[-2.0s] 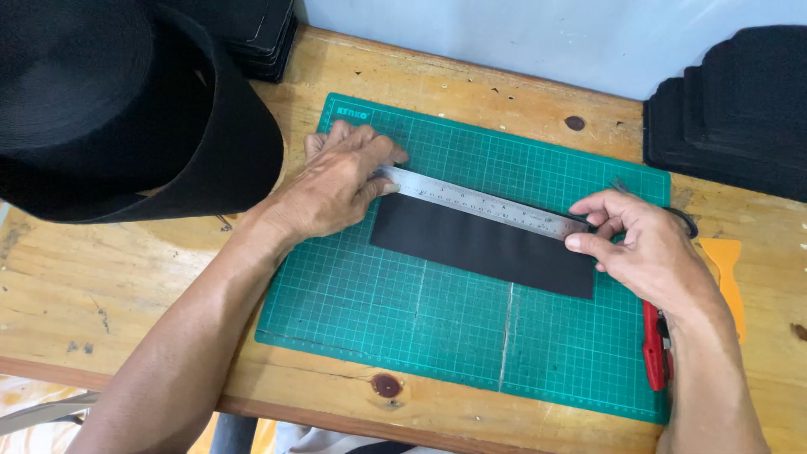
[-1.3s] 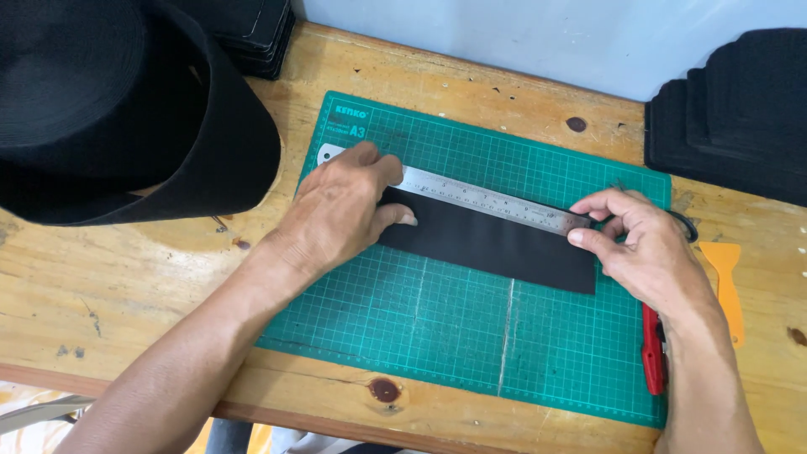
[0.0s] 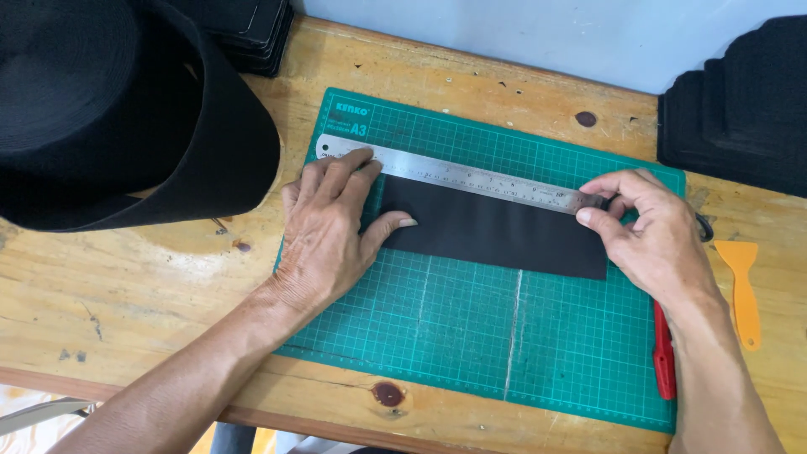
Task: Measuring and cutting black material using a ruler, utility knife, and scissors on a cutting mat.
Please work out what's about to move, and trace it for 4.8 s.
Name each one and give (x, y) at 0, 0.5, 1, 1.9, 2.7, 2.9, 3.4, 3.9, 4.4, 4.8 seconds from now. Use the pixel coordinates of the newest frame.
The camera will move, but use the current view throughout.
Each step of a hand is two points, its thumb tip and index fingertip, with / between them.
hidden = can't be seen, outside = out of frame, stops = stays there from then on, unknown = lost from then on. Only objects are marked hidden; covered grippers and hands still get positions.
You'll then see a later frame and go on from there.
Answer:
right hand: (585, 216)/(583, 195) (585, 203)/(583, 184) (591, 202)/(586, 180) (608, 196)/(590, 179) (607, 190)/(594, 170) (602, 190)/(592, 170) (606, 193)/(595, 174) stops

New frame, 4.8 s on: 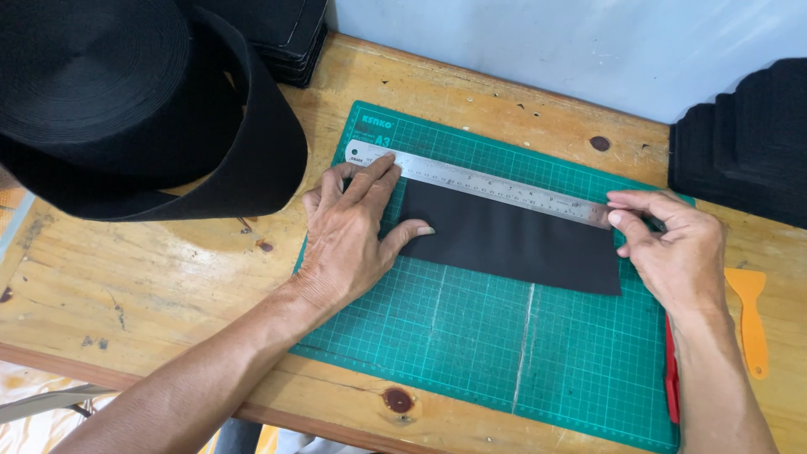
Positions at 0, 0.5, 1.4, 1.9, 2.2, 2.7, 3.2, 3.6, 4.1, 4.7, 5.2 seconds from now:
left hand: (430, 229)/(397, 169) (430, 229)/(399, 168) (424, 228)/(400, 166) (423, 224)/(399, 164) (422, 227)/(403, 169) (418, 227)/(405, 176) (423, 224)/(409, 191) (436, 241)/(408, 192) (437, 241)/(412, 195) (436, 239)/(421, 194) (435, 239)/(420, 193)

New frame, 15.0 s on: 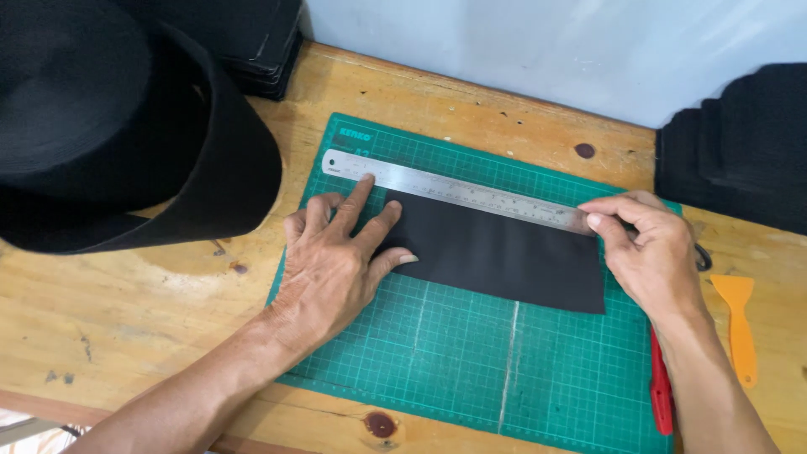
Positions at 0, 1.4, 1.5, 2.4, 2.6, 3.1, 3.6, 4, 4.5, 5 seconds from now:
steel ruler: (458, 193) (470, 195) (471, 196) (515, 246) (527, 290) (513, 293) (566, 283) (568, 290) (575, 297) (576, 297)
left hand: (411, 256)/(395, 205) (395, 260)/(391, 210) (394, 259)/(389, 209) (392, 263)/(383, 210) (390, 263)/(380, 208) (383, 265)/(393, 233) (461, 256)/(451, 224) (562, 291)/(557, 241) (565, 307)/(577, 232) (563, 305)/(581, 233)
right hand: (598, 215)/(582, 210) (596, 215)/(591, 201) (595, 213)/(592, 202) (648, 325)/(624, 292) (644, 393)/(627, 358) (571, 391)/(590, 364) (565, 385)/(592, 356) (547, 396)/(587, 367) (516, 414)/(580, 373) (514, 415)/(574, 371)

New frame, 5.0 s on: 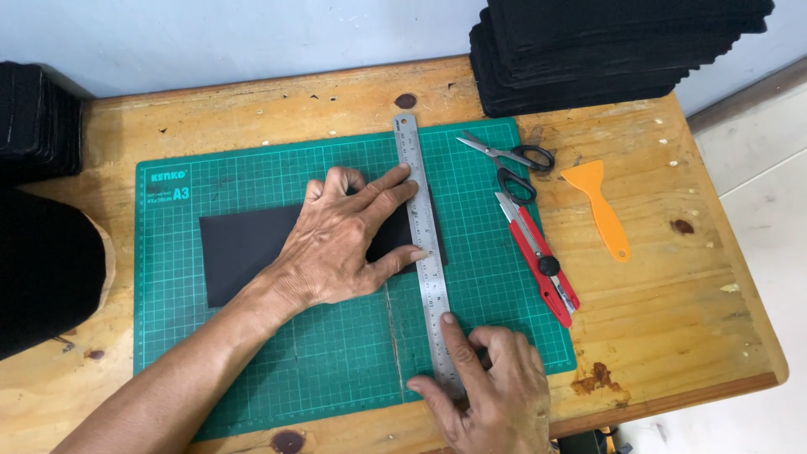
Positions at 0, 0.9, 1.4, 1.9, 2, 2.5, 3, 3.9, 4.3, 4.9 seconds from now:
left hand: (420, 258)/(414, 183) (425, 273)/(415, 182) stops
right hand: (407, 379)/(444, 317) (410, 380)/(444, 317) (420, 371)/(446, 316) stops

